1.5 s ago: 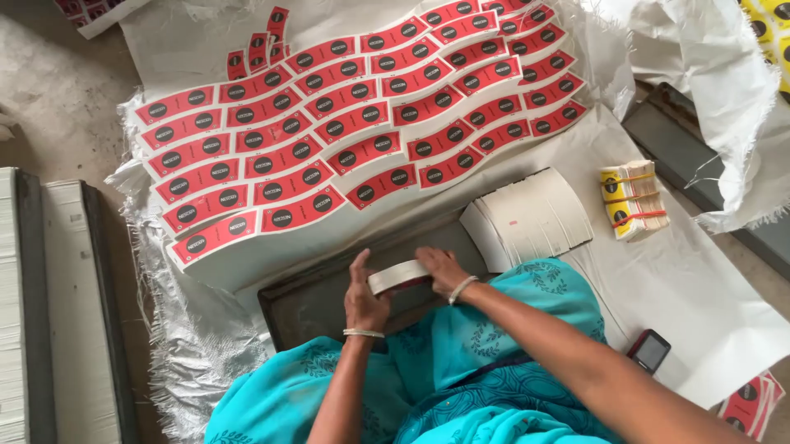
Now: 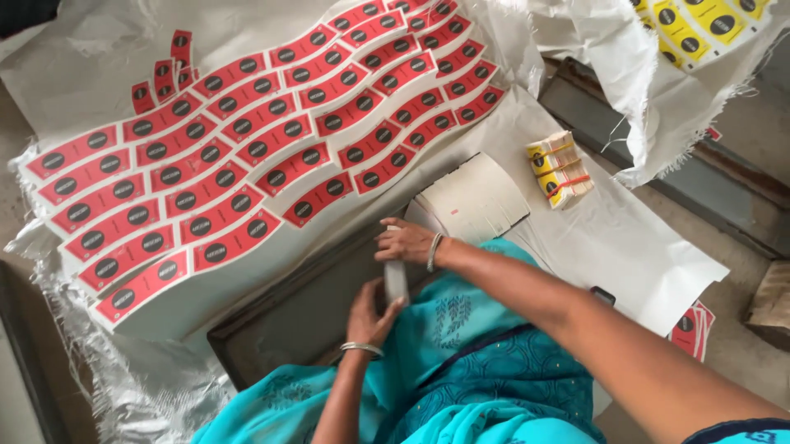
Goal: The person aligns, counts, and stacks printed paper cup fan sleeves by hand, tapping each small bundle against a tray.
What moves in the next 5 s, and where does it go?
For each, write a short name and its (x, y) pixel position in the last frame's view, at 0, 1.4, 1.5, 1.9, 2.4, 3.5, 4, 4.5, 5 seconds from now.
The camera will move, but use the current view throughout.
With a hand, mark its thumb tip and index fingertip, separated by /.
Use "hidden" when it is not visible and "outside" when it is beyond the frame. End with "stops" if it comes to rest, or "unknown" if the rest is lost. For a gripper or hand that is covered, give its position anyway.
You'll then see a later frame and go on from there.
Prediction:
bundle of red Nescafe cup sleeves: (395, 279) (427, 229) (427, 228) (423, 235) hidden hidden hidden hidden hidden
left hand: (400, 303)/(381, 283) (449, 259)/(419, 242) (451, 259)/(426, 242) (439, 315)/(437, 290) (351, 359)/(347, 337) (321, 272)/(330, 254) (299, 391)/(303, 382) (299, 386)/(304, 380) (297, 318)/(306, 312)
right hand: (389, 255)/(379, 257) (432, 211)/(421, 198) (422, 215)/(417, 187) (425, 241)/(406, 212) (440, 248)/(430, 227) (367, 198)/(362, 181) (392, 315)/(362, 291) (389, 315)/(357, 288) (339, 174)/(342, 160)

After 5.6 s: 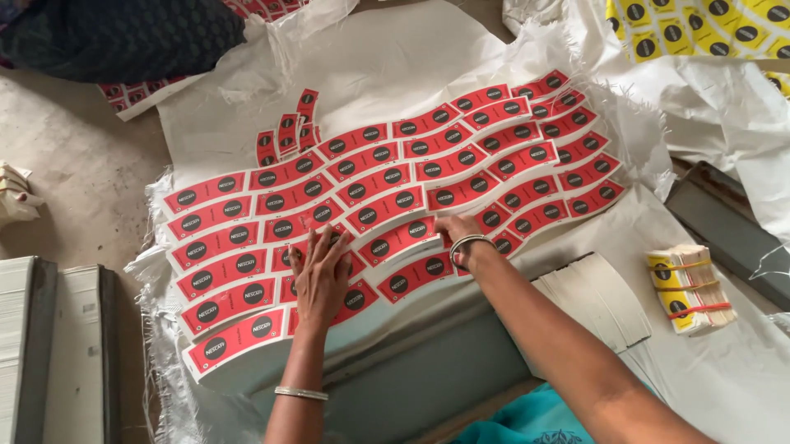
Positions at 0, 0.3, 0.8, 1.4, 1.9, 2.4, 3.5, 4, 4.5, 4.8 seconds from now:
bundle of red Nescafe cup sleeves: (399, 239) (395, 236) (392, 238) (387, 238) (464, 374) (461, 435) (505, 334) (518, 343) (514, 336) (514, 336)
left hand: (346, 255)/(347, 236) (353, 248)/(355, 226) (354, 246)/(357, 221) (352, 227)/(355, 211) (367, 236)/(361, 208) outside/(430, 442) (513, 344)/(489, 337) (523, 351)/(506, 348) (536, 380)/(509, 349) (539, 407)/(531, 384)
right hand: (436, 224)/(439, 228) (413, 228)/(425, 226) (412, 232)/(429, 227) (393, 224)/(410, 196) (484, 364)/(487, 350) (487, 422)/(475, 406) (534, 374)/(531, 358) (537, 351)/(533, 323) (501, 337)/(501, 296) (504, 335)/(497, 295)

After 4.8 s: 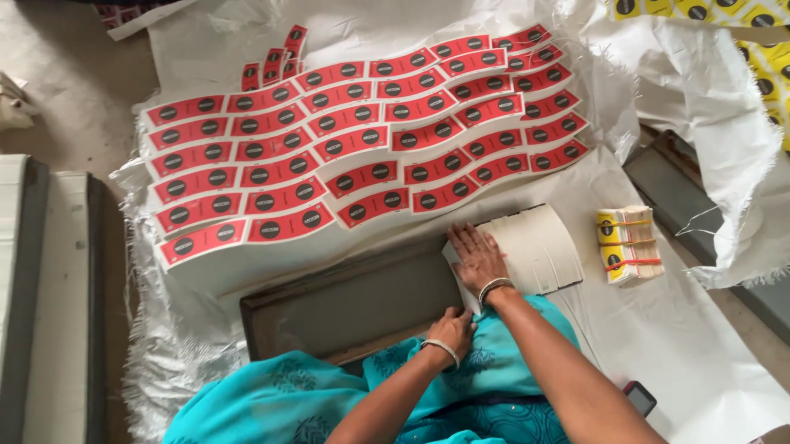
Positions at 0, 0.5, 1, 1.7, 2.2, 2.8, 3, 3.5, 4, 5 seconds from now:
bundle of red Nescafe cup sleeves: (290, 224) (290, 224) (290, 224) (290, 224) (290, 227) (293, 221) (279, 218) (365, 274) (256, 313) (171, 272)
left hand: (475, 326)/(472, 310) (403, 439)/(413, 408) (151, 245)/(138, 242) (173, 240)/(160, 239) (247, 217)/(256, 198) (263, 213)/(268, 188) (262, 219)/(265, 190) (260, 209)/(265, 185) (239, 295)/(258, 288) (144, 274)/(152, 265)
right hand: (454, 265)/(451, 229) (458, 275)/(459, 234) (409, 241)/(414, 225) (315, 214)/(329, 210) (298, 228)/(325, 214) (302, 212)/(318, 200) (271, 216)/(271, 206) (381, 268)/(385, 257) (267, 251)/(266, 241) (204, 222)/(222, 204)

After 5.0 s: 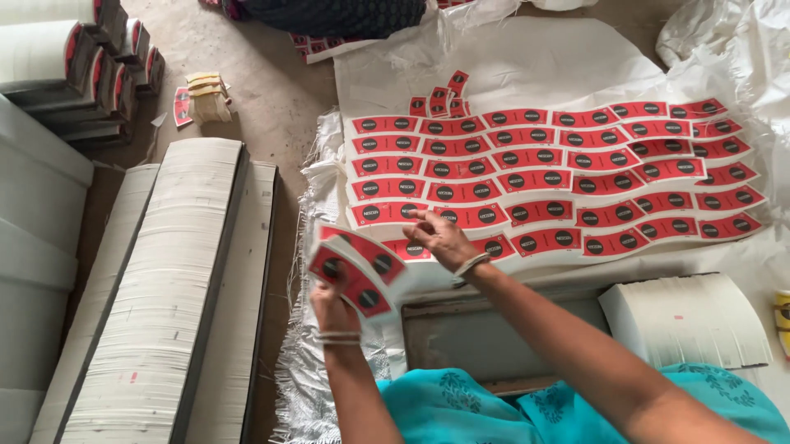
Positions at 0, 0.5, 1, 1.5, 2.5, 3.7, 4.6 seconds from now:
bundle of red Nescafe cup sleeves: (355, 273) (493, 334) (538, 346) (550, 346) (548, 337) (549, 342) (604, 328)
bundle of red Nescafe cup sleeves: (400, 249) (563, 316) (549, 342) hidden hidden hidden hidden
left hand: (341, 270)/(342, 263) (492, 308)/(496, 310) (467, 330)/(490, 328) (532, 343)/(499, 315) (534, 349)/(540, 311) (558, 375)/(532, 326) (614, 347)/(587, 329)
right hand: (408, 232)/(411, 217) (567, 313)/(562, 316) (574, 358)/(557, 333) (561, 349)/(543, 332) (572, 344)/(559, 322) (578, 320)/(571, 319) (611, 300)/(616, 280)

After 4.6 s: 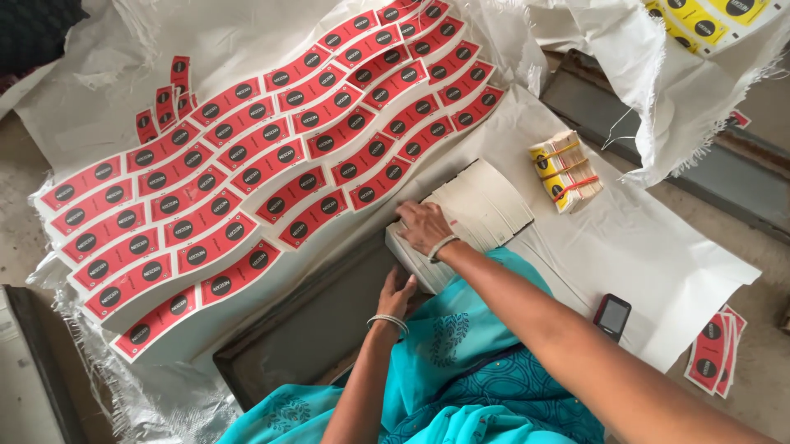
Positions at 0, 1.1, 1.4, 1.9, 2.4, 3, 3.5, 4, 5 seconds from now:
left hand: (415, 277)/(399, 266) (423, 297)/(415, 277) (427, 301)/(413, 278) (430, 321)/(416, 291) (409, 404)/(408, 380) outside outside outside (210, 114)/(189, 103)
right hand: (399, 233)/(398, 211) (428, 304)/(439, 301) (432, 203)/(430, 179) (426, 237)/(424, 207) (428, 353)/(419, 338) (509, 367)/(504, 343) (655, 325)/(586, 303) (651, 373)/(602, 326) (324, 97)/(313, 63)

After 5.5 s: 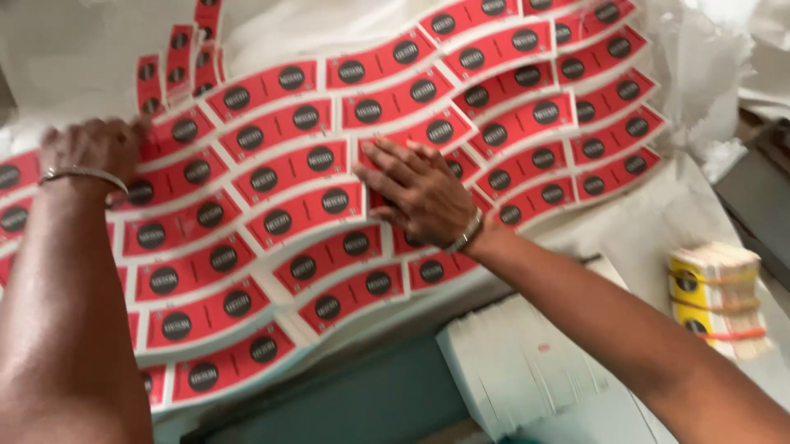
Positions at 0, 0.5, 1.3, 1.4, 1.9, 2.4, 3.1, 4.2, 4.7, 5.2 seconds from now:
left hand: (137, 120)/(127, 140) (214, 180)/(203, 195) (285, 216)/(249, 179) (300, 238)/(280, 197) (299, 236)/(283, 200) (300, 237)/(284, 201) (303, 244)/(287, 208) outside outside outside
right hand: (370, 219)/(361, 169) (394, 217)/(393, 194) (420, 129)/(441, 87) (433, 148)/(461, 99) (522, 117)/(569, 94) (511, 101)/(538, 102) (417, 167)/(433, 125) (562, 289)/(560, 264) outside outside

